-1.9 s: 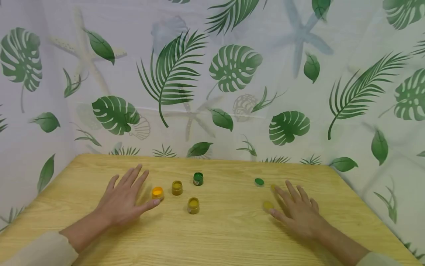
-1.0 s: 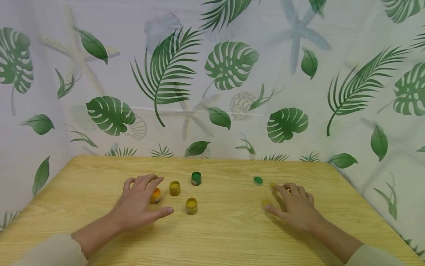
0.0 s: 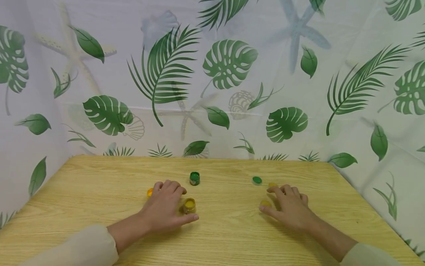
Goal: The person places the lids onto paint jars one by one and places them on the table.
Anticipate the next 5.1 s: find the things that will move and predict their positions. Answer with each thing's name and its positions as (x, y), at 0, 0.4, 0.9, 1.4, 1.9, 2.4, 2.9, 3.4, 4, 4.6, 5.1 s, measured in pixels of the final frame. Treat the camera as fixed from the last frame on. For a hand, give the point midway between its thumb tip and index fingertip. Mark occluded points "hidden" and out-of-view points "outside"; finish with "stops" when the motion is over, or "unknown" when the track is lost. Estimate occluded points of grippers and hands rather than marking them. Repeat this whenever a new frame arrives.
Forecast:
ochre paint jar: (189, 206) (189, 206) (189, 206) (190, 206) (190, 205) (190, 207) (193, 212) (198, 220) (206, 222) stops
ochre jar lid: (266, 205) (266, 205) (266, 205) (265, 205) (266, 205) (265, 205) (253, 208) (239, 216) (224, 219) (221, 213) (214, 215)
left hand: (200, 198) (199, 200) (198, 204) (197, 203) (196, 203) (196, 205) (198, 211) (203, 217) (210, 220) stops
right hand: (266, 192) (265, 198) (266, 201) (267, 201) (268, 201) (267, 201) (256, 204) (243, 211) (230, 214) (227, 208) (221, 210)

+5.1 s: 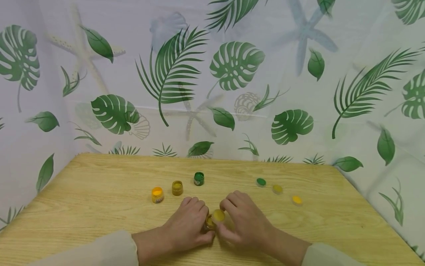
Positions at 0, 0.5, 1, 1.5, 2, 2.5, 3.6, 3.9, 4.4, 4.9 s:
ochre jar lid: (218, 216) (214, 215) (213, 219) (213, 223) (214, 224) (214, 222) (214, 222) (213, 219) (213, 220) (215, 223)
right hand: (226, 210) (221, 211) (221, 213) (220, 218) (221, 219) (222, 216) (220, 219) (220, 214) (221, 217) (221, 220)

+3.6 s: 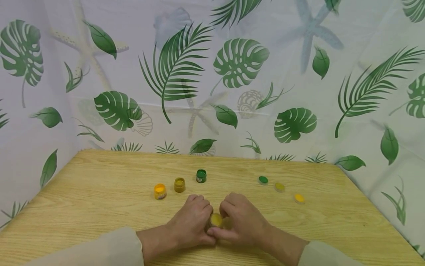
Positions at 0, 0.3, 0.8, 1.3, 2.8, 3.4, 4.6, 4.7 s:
right hand: (222, 216) (222, 212) (224, 214) (224, 218) (225, 211) (224, 208) (226, 214) (226, 213)

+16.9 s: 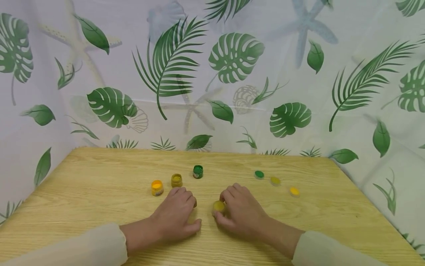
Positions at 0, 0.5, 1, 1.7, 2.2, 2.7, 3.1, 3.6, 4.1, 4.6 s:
ochre paint jar: (218, 210) (227, 206) (240, 204) (267, 203) (290, 205) (305, 203) (313, 200) (314, 197) hidden hidden
ochre jar lid: (219, 206) (228, 203) (241, 200) (269, 200) (292, 201) (307, 199) (315, 197) (315, 194) hidden hidden
left hand: (204, 208) (189, 205) (176, 203) (165, 199) (162, 194) (164, 190) (165, 188) stops
right hand: (225, 202) (234, 198) (244, 197) (270, 196) (290, 198) (303, 196) (312, 194) (308, 188) (295, 189) (292, 190)

